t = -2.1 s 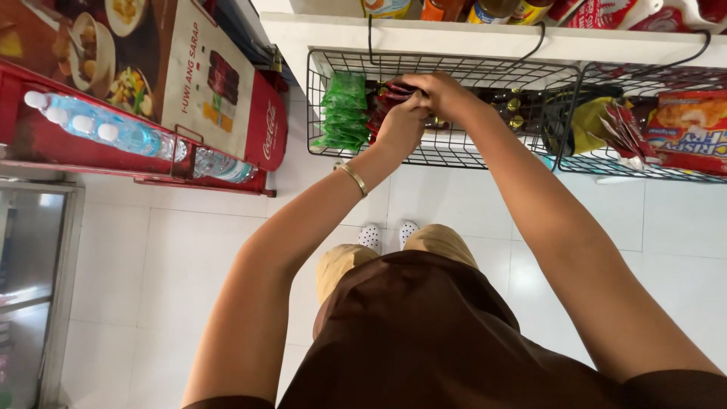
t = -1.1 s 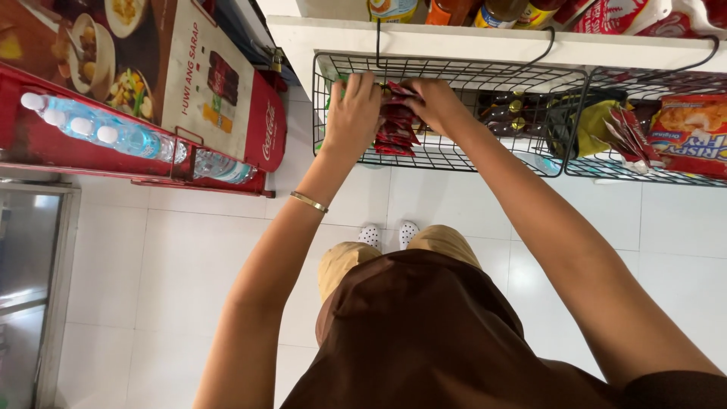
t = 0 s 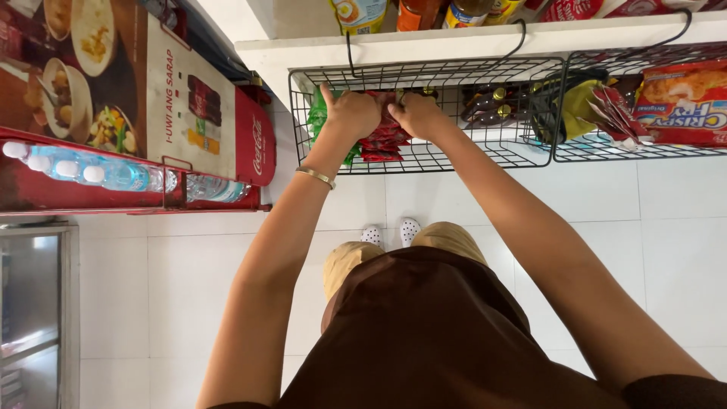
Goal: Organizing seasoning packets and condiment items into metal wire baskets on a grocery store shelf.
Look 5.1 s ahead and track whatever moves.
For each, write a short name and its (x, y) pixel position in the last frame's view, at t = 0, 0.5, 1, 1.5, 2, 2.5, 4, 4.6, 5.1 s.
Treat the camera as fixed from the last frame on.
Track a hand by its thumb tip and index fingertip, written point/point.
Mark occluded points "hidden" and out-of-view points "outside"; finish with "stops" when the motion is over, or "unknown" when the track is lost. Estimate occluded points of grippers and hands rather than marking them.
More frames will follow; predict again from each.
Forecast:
stack of red seasoning sachets: (384, 127) (384, 126) (383, 128) (381, 132) (380, 132) (391, 137) (389, 139) (349, 130) (365, 134)
stack of green seasoning sachets: (320, 118) (320, 118) (320, 118) (320, 118) (320, 118) (320, 118) (320, 118) (307, 127) (294, 132)
left hand: (375, 101)/(366, 118) (381, 97)/(364, 105) (382, 112)/(366, 119) (350, 149)/(364, 116) (338, 153)/(353, 135) (380, 119)/(386, 109) (399, 136)/(381, 112) (387, 142)/(379, 118) (391, 142)/(377, 116)
right hand: (390, 107)/(405, 109) (385, 109)/(402, 127) (399, 121)/(413, 134) (402, 129)/(400, 127) (407, 138)/(408, 134) (407, 131)/(403, 121) (407, 146)/(402, 134) (355, 113)/(351, 99) (313, 105)/(317, 94)

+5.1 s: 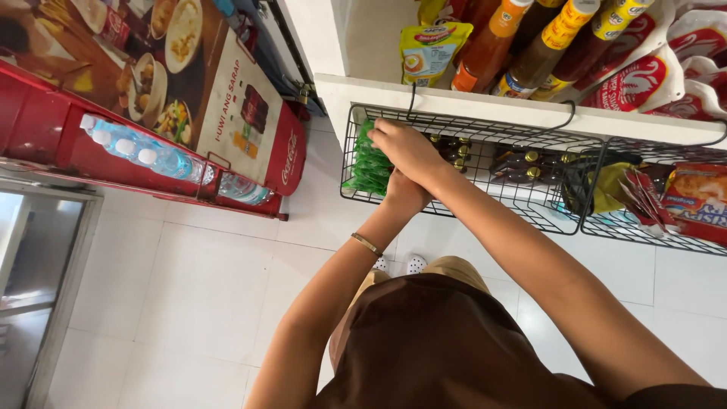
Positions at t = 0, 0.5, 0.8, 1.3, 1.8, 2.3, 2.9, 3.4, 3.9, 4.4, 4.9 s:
stack of red seasoning sachets: (408, 171) (421, 178) (428, 181) (420, 182) (422, 175) (421, 169) (418, 172) (416, 173) (418, 173) (410, 174) (409, 175)
stack of green seasoning sachets: (370, 161) (372, 170) (392, 154) stops
left hand: (432, 183)/(422, 156) (437, 181)/(423, 155) (434, 182)/(418, 156) (431, 181)/(419, 156) (427, 140)/(430, 144) (398, 138)/(416, 130) (403, 178)/(404, 157) (416, 149)/(415, 148) (418, 157)/(421, 153) (386, 159)/(404, 151) (431, 133)/(420, 133)
right hand: (372, 138)/(376, 129) (375, 148)/(371, 131) (420, 136)/(407, 129) (445, 170)/(443, 163) (443, 170)/(446, 165) (439, 149)/(430, 139) (438, 159)/(435, 148) (433, 160)/(434, 150) (438, 157)/(438, 157) (419, 161)/(442, 153) (431, 152)/(442, 156)

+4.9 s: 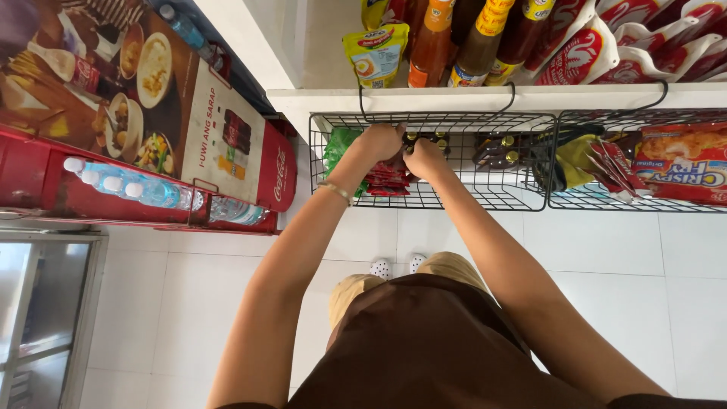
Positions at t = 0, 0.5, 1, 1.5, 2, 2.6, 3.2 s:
left hand: (403, 132)/(394, 133) (393, 139)/(380, 149) (390, 143)/(381, 152) (387, 151)/(382, 165) (377, 163)/(373, 159) stops
right hand: (405, 151)/(417, 152) (390, 156)/(406, 159) (391, 163)/(396, 163) (381, 186)/(401, 166) (406, 154)/(410, 157) (402, 176)/(400, 164) (407, 167)/(408, 166)

